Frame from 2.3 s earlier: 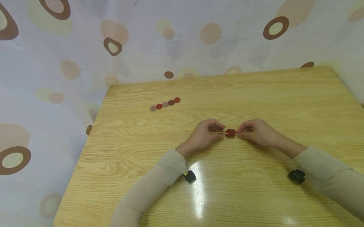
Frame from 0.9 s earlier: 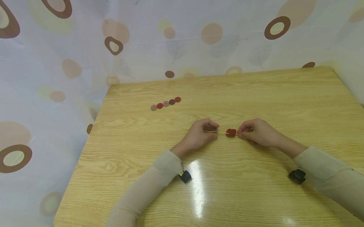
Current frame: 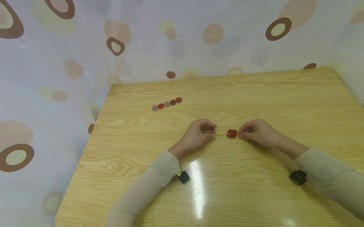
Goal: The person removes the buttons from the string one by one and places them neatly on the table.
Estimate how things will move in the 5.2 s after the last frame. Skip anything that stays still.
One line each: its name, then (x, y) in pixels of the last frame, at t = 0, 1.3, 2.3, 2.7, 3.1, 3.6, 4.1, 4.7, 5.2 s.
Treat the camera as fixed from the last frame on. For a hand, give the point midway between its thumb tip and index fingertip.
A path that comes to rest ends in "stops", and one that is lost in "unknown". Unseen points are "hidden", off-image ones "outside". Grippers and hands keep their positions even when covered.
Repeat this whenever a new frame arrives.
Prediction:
beige button: (215, 131) (207, 130) (202, 129) (200, 129) (199, 129) (197, 129) (195, 129) (192, 129) hidden
left hand: (218, 131) (210, 130) (205, 130) (204, 130) (203, 130) (201, 129) (199, 129) (197, 129) unknown

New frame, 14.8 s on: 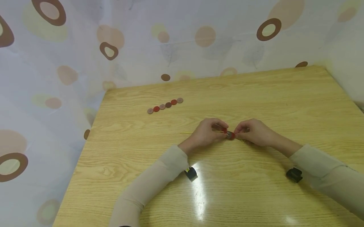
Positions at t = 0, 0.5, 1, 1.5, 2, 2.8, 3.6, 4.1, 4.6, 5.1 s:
red button: (225, 131) (223, 130) (220, 130) (217, 130) (214, 129) (210, 128) (206, 129) (204, 129) (202, 129) (199, 129)
yellow string: (216, 131) (214, 130) (212, 131) (210, 131) stops
left hand: (229, 131) (228, 130) (225, 130) (222, 129) (219, 129) (214, 129) (211, 129) (209, 129) (206, 129) (204, 129)

